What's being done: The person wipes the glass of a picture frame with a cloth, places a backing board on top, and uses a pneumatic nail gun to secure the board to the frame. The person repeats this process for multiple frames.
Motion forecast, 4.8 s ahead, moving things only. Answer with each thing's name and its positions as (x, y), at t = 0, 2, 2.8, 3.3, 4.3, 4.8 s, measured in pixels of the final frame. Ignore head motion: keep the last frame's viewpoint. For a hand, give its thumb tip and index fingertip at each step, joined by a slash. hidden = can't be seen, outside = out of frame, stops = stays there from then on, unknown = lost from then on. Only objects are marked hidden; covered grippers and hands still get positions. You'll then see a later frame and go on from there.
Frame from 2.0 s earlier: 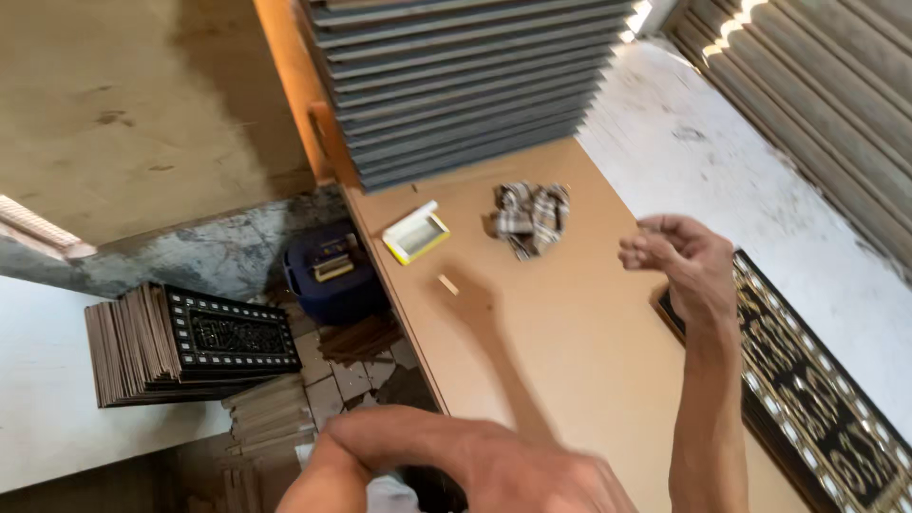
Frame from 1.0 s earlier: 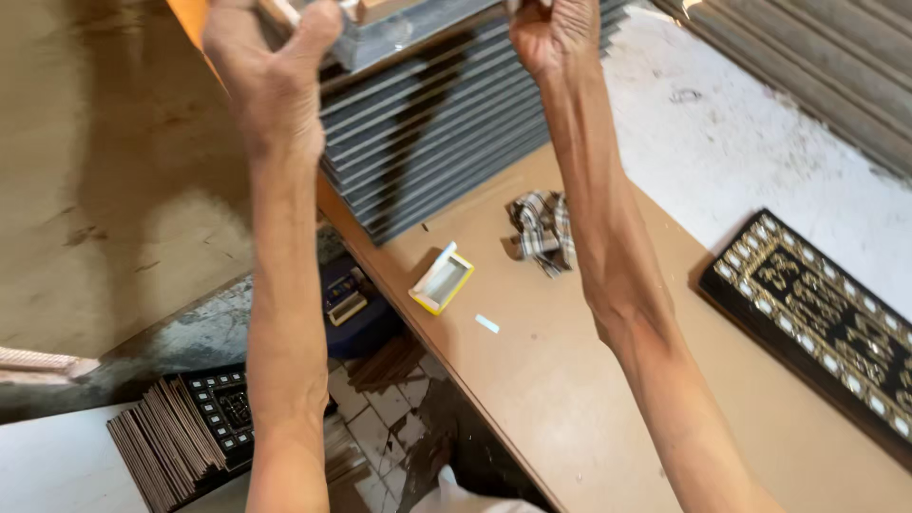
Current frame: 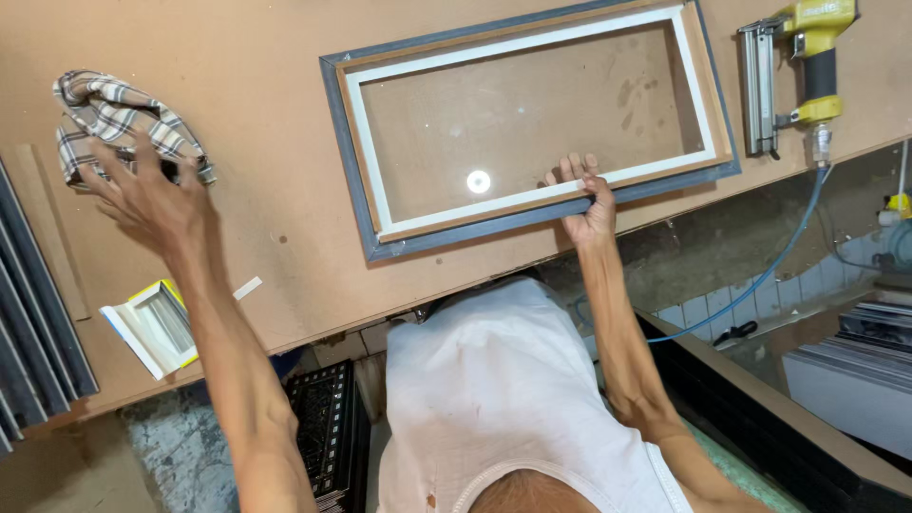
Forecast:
grey-edged picture frame with glass: (527, 125) hidden (522, 115) stops
plaid cloth: (131, 128) (455, 144) (638, 78) (626, 81) (601, 102) (561, 138)
right hand: (586, 174)/(591, 151) (465, 194)/(445, 144) (612, 136)/(626, 83) (603, 143)/(617, 92) (571, 162)/(571, 101) (532, 169)/(532, 117)

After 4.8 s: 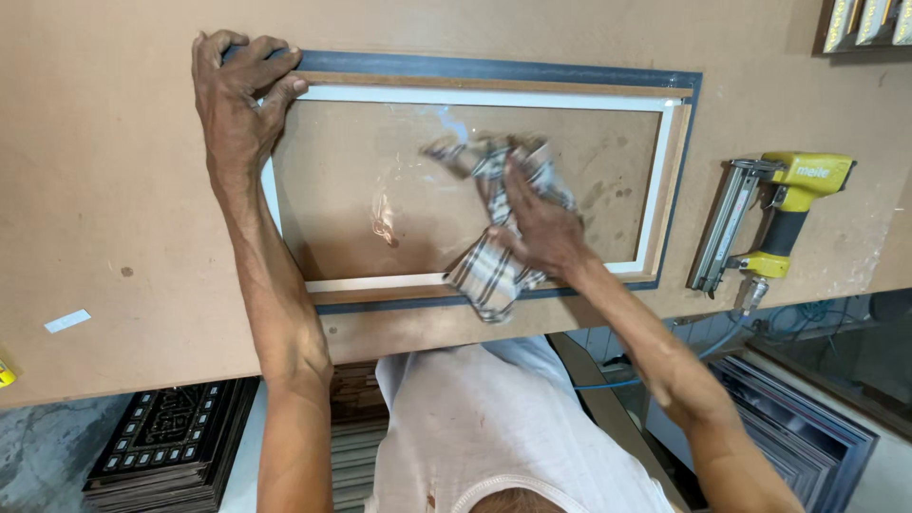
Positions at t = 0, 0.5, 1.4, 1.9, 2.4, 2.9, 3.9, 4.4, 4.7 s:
plaid cloth: (506, 217) (512, 188) (395, 188) (362, 194) (547, 183) (608, 194) (587, 195) stops
left hand: (308, 85)/(298, 51) (313, 87)/(298, 51) (308, 84)/(297, 53) (313, 85)/(306, 55) (320, 87)/(305, 59) (503, 210)/(474, 146) (543, 210)/(551, 151) (528, 212)/(509, 148) (526, 197)/(501, 141)
right hand: (469, 230)/(488, 166) (497, 219)/(511, 153) (388, 216)/(393, 141) (347, 224)/(345, 151) (513, 189)/(544, 134) (571, 197)/(610, 152) (560, 200)/(600, 152) (552, 200)/(596, 150) (552, 200)/(595, 149)

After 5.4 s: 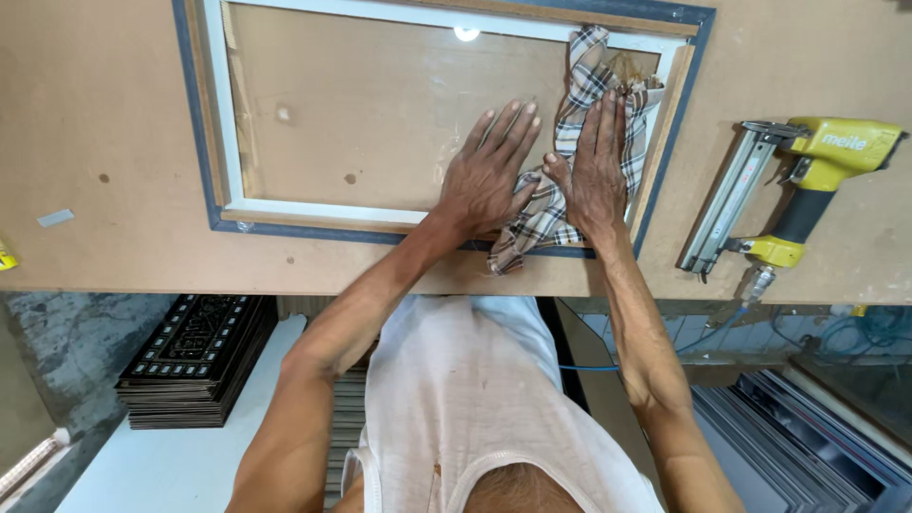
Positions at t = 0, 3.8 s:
plaid cloth: (577, 150) (261, 44)
left hand: (530, 200)/(527, 136) outside
right hand: (547, 156)/(594, 104) (459, 84)/(490, 88)

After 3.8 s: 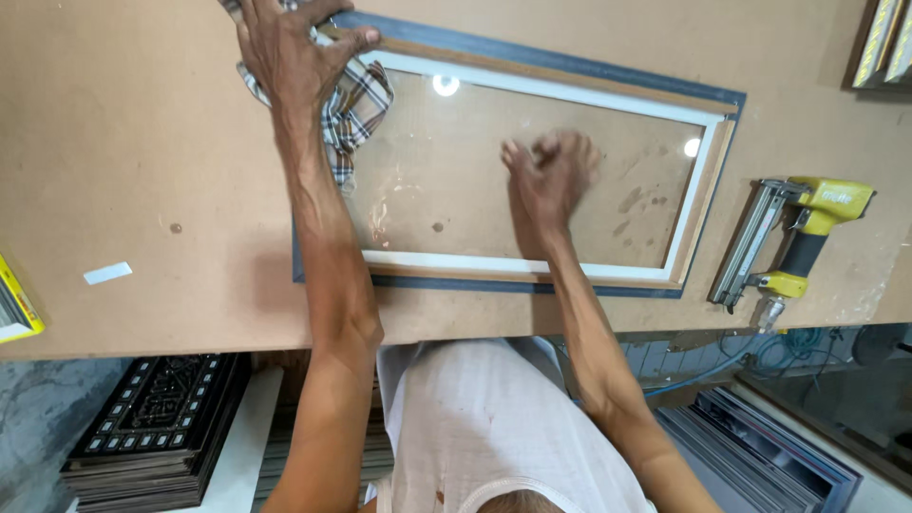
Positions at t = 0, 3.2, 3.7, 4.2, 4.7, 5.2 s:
plaid cloth: (335, 97) (353, 99) (523, 196) (587, 202) (542, 171) (465, 175)
left hand: (372, 42)/(330, 6) outside (357, 53)/(357, 24) (366, 52)/(370, 28) (377, 47)/(372, 25) (371, 46)/(366, 19)
right hand: (510, 140)/(542, 146) (410, 102)/(424, 99) (568, 161)/(580, 137) (570, 224)/(580, 151) (557, 156)/(541, 116) (486, 157)/(467, 121)

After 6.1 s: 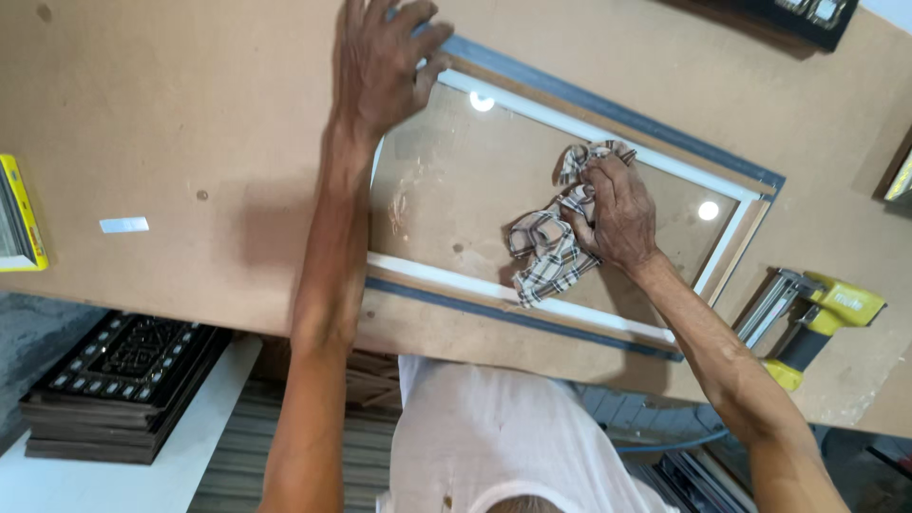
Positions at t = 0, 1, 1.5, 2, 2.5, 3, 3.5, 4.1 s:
grey-edged picture frame with glass: (549, 207) (534, 205) (531, 205) (535, 208) (533, 205) (530, 203) (531, 198) (532, 215)
plaid cloth: (567, 225) (519, 218) (529, 226) (522, 215) (571, 224) (533, 201) (456, 188) (657, 278)
left hand: (442, 68)/(442, 42) (431, 49)/(418, 21) (452, 53)/(434, 33) (464, 52)/(447, 34) (467, 46)/(451, 28) (468, 47)/(450, 23) (436, 19)/(438, 16) (423, 30)/(415, 23)
right hand: (557, 220)/(583, 173) (510, 161)/(508, 121) (526, 161)/(519, 125) (538, 159)/(533, 127) (573, 164)/(569, 132) (552, 154)/(531, 129) (426, 144)/(425, 88) (657, 260)/(697, 207)

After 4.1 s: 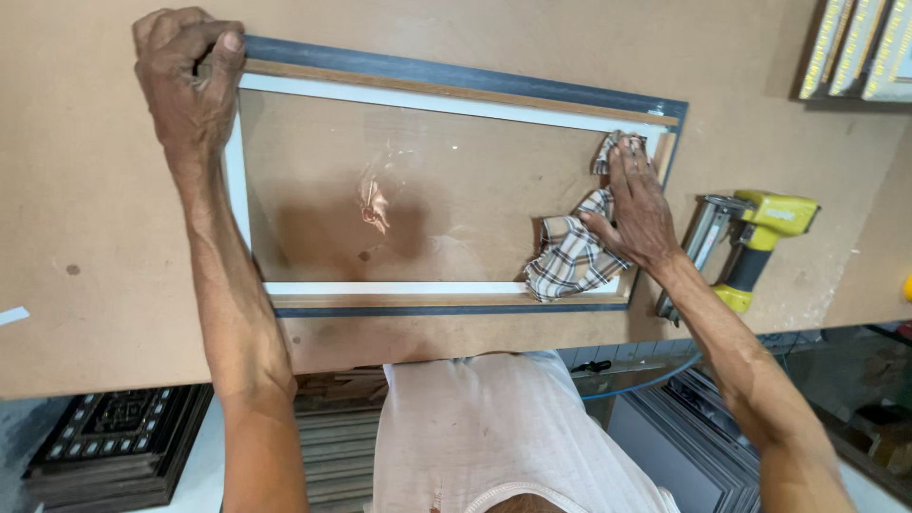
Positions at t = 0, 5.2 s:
plaid cloth: (587, 231) (548, 211)
right hand: (583, 212)/(611, 149) (530, 212)/(514, 167)

